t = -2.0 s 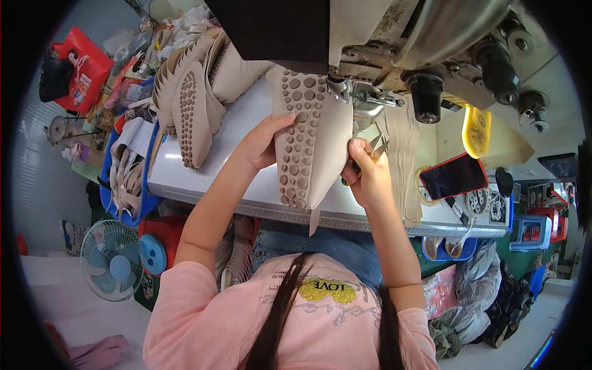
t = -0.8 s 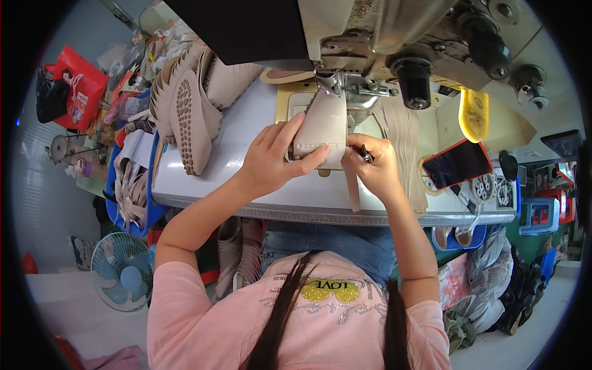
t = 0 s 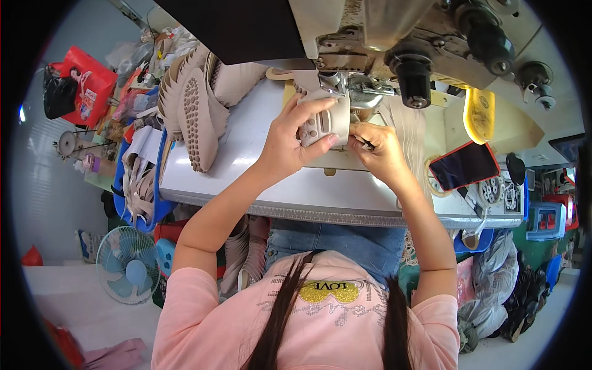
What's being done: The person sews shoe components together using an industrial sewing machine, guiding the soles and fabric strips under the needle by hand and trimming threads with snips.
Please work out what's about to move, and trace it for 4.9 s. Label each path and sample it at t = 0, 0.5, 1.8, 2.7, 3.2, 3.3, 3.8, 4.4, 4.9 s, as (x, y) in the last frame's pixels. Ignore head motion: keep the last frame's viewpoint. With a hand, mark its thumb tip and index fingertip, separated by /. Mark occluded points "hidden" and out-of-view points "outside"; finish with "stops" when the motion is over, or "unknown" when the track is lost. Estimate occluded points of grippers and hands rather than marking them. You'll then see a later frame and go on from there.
beige studded shoe piece: (324, 116) (335, 119) (322, 142) (322, 118) (324, 123) (311, 115) (271, 66) (292, 70) (292, 70)
metal thread snips: (364, 142) (364, 142) (373, 158) (397, 152) (541, 157) (540, 154) (531, 152) hidden hidden
left hand: (332, 139)/(332, 105) (331, 101)/(320, 82) (321, 78)/(314, 62) (314, 50)/(315, 41) (327, 137)/(310, 106) (320, 122)/(309, 100) (293, 59)/(299, 58) (215, 103)/(220, 105) (201, 123)/(176, 110)
right hand: (352, 144)/(345, 132) (345, 143)/(339, 134) (351, 153)/(340, 152) (376, 136)/(371, 128) (520, 89)/(532, 114) (516, 86)/(534, 125) (513, 91)/(528, 131) (384, 86)/(387, 86) (389, 82)/(392, 80)

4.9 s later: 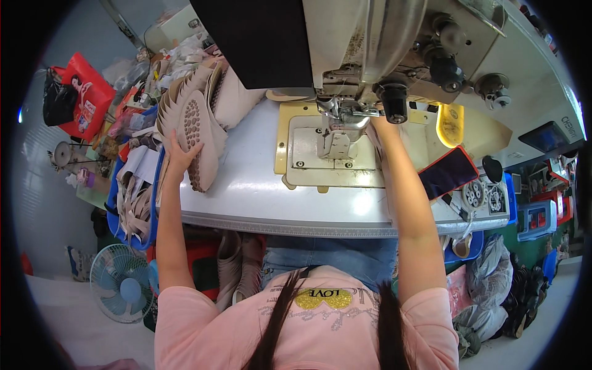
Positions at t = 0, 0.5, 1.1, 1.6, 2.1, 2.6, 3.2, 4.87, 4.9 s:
beige studded shoe piece: (201, 137) (258, 197) (381, 178) (303, 206) (289, 161) (302, 152) (304, 147) (322, 136) (324, 136)
beige fabric strip: hidden hidden (411, 268) (362, 191) (300, 241) (311, 236) (314, 228) (332, 181) (333, 181)
metal thread snips: hidden (398, 129) (392, 156) (384, 188) (365, 172) (362, 155) (365, 148) (354, 164) (355, 165)
left hand: (200, 144)/(175, 131) (250, 221)/(250, 174) (384, 164)/(387, 160) (293, 213)/(308, 186) (287, 159)/(289, 141) (289, 144)/(293, 129) (295, 126)/(299, 116) (313, 176)/(318, 151) (314, 177)/(317, 148)
right hand: (374, 105)/(377, 103) (385, 107)/(384, 109) (442, 320)/(437, 323) (368, 177)/(363, 178) (342, 169)/(337, 177) (338, 153)/(338, 161) (341, 144)/(337, 153) (338, 163)/(336, 154) (338, 162)/(336, 153)

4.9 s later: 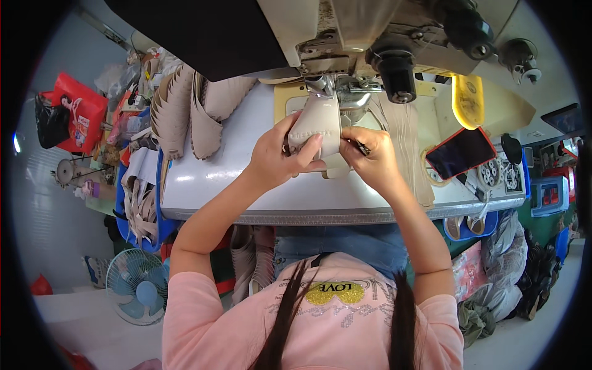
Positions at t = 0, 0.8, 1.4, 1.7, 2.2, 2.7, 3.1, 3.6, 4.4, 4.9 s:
beige studded shoe piece: (316, 125) (322, 121) (325, 121) (320, 127) (325, 138) (318, 146) (311, 136) (314, 121) (245, 85) (264, 89)
metal thread snips: (360, 148) (358, 143) (358, 143) (357, 147) (364, 162) (366, 157) (364, 128) (381, 137) (428, 162) (454, 178)
left hand: (317, 164)/(317, 133) (324, 140)/(315, 109) (321, 102)/(303, 80) (313, 98)/(310, 83) (315, 117)/(292, 71) (307, 82)/(298, 70) (294, 61)/(291, 52) (290, 60)/(287, 51) (257, 78)/(265, 77) (385, 174)/(397, 151)
right hand: (341, 146)/(337, 136) (344, 147)/(338, 137) (337, 145)/(332, 136) (334, 149)/(330, 142) (343, 166)/(338, 158) (344, 154)/(336, 154) (342, 126)/(336, 129) (357, 132)/(350, 132) (382, 85)/(386, 84) (433, 178)/(429, 178)

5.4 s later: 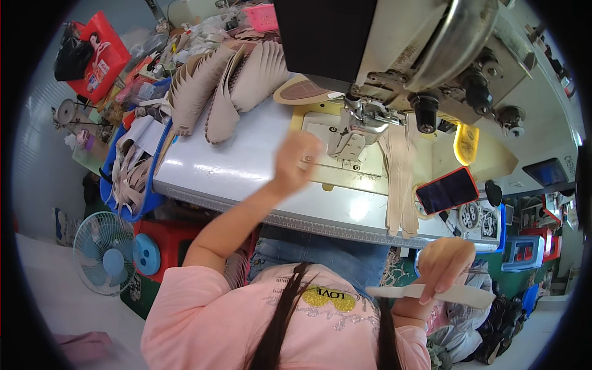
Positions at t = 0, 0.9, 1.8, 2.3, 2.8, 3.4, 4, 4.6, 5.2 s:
beige studded shoe piece: (222, 113) (211, 111) (316, 150) (321, 145) (324, 146) (339, 151) (333, 139) (333, 133) (332, 133)
beige fabric strip: (430, 292) (333, 227) (328, 235) (332, 227) (327, 224) (355, 217) (356, 187) hidden hidden
metal thread snips: (415, 211) (357, 218) (381, 172) (382, 156) (371, 166) (366, 196) (368, 165) (367, 161) (367, 160)
left hand: (316, 150)/(316, 148) (205, 99)/(201, 95) (306, 137)/(308, 122) (311, 117)/(316, 109) (300, 119)/(299, 117) (320, 194)/(331, 192) (328, 165)/(336, 141) (341, 156)/(342, 125) (349, 122)/(335, 101)
right hand: (451, 292)/(438, 290) (333, 222)/(328, 222) (354, 167)/(353, 168) (356, 149)/(354, 153) (360, 154)/(353, 167) (351, 195)/(347, 183) (353, 159)/(349, 152) (351, 157)/(350, 148) (348, 157)/(346, 147)

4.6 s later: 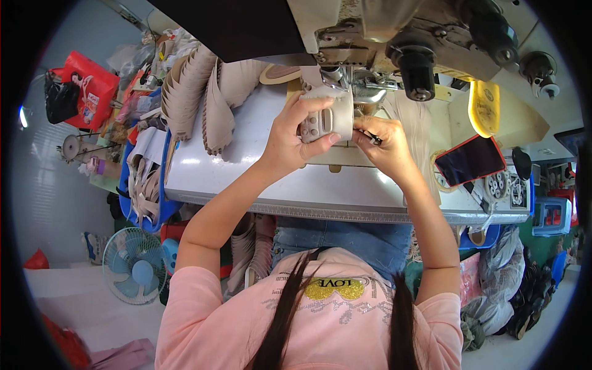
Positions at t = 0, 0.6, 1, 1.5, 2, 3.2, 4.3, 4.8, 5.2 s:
beige studded shoe piece: (326, 113) (337, 113) (335, 125) (341, 137) (325, 134) (328, 129) (281, 72) stops
beige fabric strip: hidden hidden hidden hidden hidden hidden (406, 113) (415, 113) (419, 153)
metal thread snips: (372, 138) (370, 137) (365, 154) (376, 165) (376, 146) hidden (426, 110) (438, 115) (445, 160)
left hand: (338, 138)/(332, 104) (339, 99)/(322, 77) (336, 96)/(326, 76) (326, 94)/(309, 61) (317, 67)/(312, 54) (330, 131)/(315, 101) (342, 140)/(348, 150) (412, 96)/(415, 106) (401, 93)/(388, 75)
right hand: (353, 136)/(350, 126) (348, 137)/(344, 126) (344, 153)/(340, 145) (357, 156)/(351, 151) (355, 142)/(348, 139) (401, 90)/(407, 91) (410, 105)/(412, 102) (421, 111)/(424, 111) (428, 149)/(427, 151)

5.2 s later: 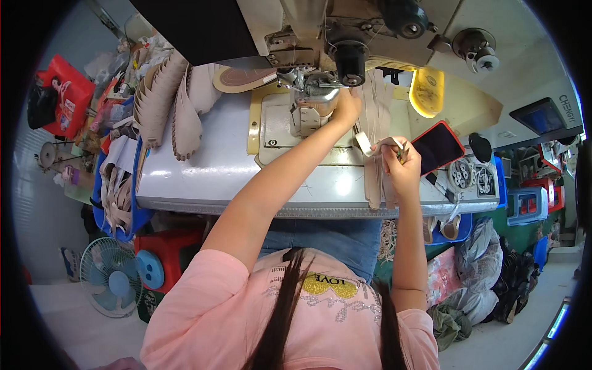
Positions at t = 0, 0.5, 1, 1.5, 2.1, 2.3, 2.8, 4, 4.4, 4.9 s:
beige studded shoe piece: (186, 128) (186, 128) (186, 128) (185, 124) (207, 167) (232, 148) (260, 132) (298, 133) (287, 131) (281, 124)
beige fabric strip: (375, 148) (422, 287) (412, 272) (330, 220) (291, 175) (289, 225) (291, 219) (320, 207) (330, 199) (320, 176)
metal thread snips: (401, 153) (394, 162) (384, 174) (367, 193) (307, 138) (318, 144) (337, 129) (340, 158) (335, 174) (329, 146)
left hand: (357, 94)/(345, 78) (378, 143)/(381, 114) (175, 113)/(173, 113) (179, 103)/(172, 104) (204, 154)/(210, 130) (229, 140)/(229, 122) (251, 115)/(252, 102) (292, 182)/(300, 176) (281, 184)/(292, 182) (277, 154)/(288, 145)
right hand: (383, 144)/(382, 145) (489, 307)/(478, 318) (467, 264)/(443, 267) (335, 207)/(328, 205) (285, 135)/(282, 139) (292, 145)/(289, 152) (306, 129)/(306, 133) (325, 161)/(316, 153) (316, 174)/(307, 163) (308, 146)/(302, 138)

